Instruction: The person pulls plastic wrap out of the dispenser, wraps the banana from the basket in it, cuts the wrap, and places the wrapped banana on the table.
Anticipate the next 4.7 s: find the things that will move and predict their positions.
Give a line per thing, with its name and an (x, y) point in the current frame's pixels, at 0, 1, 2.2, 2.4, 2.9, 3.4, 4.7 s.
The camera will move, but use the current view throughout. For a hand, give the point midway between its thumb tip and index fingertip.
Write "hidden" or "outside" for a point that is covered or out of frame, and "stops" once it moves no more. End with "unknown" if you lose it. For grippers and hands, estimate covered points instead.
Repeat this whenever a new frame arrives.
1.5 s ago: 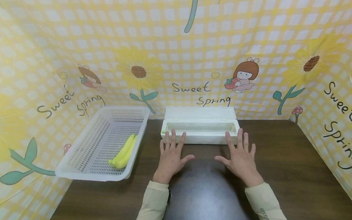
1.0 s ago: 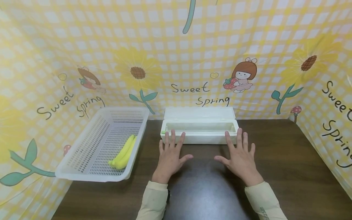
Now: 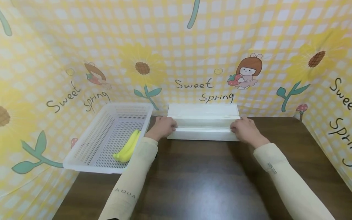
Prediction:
clear plastic wrap: (203, 124) (204, 121) (204, 120) (204, 120) (202, 120) (204, 120) (204, 115)
left hand: (170, 128) (167, 120) (170, 118) (170, 117) (171, 117) (172, 116) (169, 110)
right hand: (225, 130) (227, 121) (224, 116) (223, 116) (221, 117) (223, 117) (225, 110)

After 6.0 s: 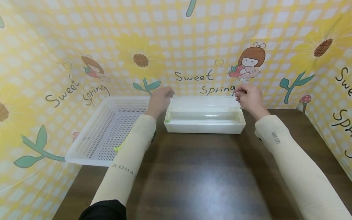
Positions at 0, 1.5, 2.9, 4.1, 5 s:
clear plastic wrap: (205, 104) (204, 98) (205, 93) (205, 90) (205, 88)
left hand: (164, 96) (161, 86) (159, 77) (160, 67) (160, 64)
right hand: (229, 93) (232, 82) (235, 71) (238, 61) (239, 58)

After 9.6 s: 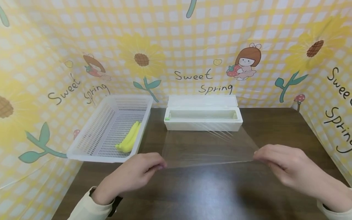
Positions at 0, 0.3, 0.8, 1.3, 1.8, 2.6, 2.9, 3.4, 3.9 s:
clear plastic wrap: (207, 145) (206, 151) (204, 154) (205, 154) (204, 153) (204, 154) stops
left hand: (158, 167) (158, 171) (161, 177) (162, 175) (164, 171) (168, 170) (167, 174) (167, 172) (164, 165)
right hand: (252, 158) (247, 174) (239, 182) (234, 180) (229, 174) (226, 175) (226, 179) (228, 180) (231, 151)

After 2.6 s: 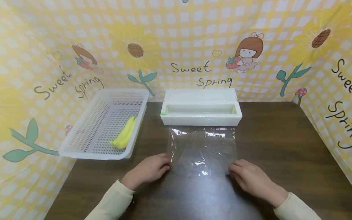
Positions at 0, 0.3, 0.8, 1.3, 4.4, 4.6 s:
yellow banana bunch: (125, 133) (125, 133) (125, 133) (125, 133) hidden (130, 124)
right hand: (224, 172) (224, 176) (226, 178) (230, 148) unknown

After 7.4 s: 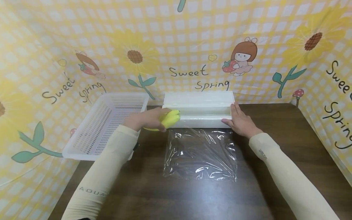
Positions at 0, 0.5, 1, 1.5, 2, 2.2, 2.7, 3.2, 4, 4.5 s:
yellow banana bunch: (167, 121) (189, 129) (204, 137) (206, 139) (207, 141) (207, 143) (207, 144) (206, 144) (202, 143) (202, 143)
left hand: (165, 121) (183, 129) (198, 137) (199, 139) (199, 140) (200, 142) (201, 145) (200, 144) (165, 175) (161, 170)

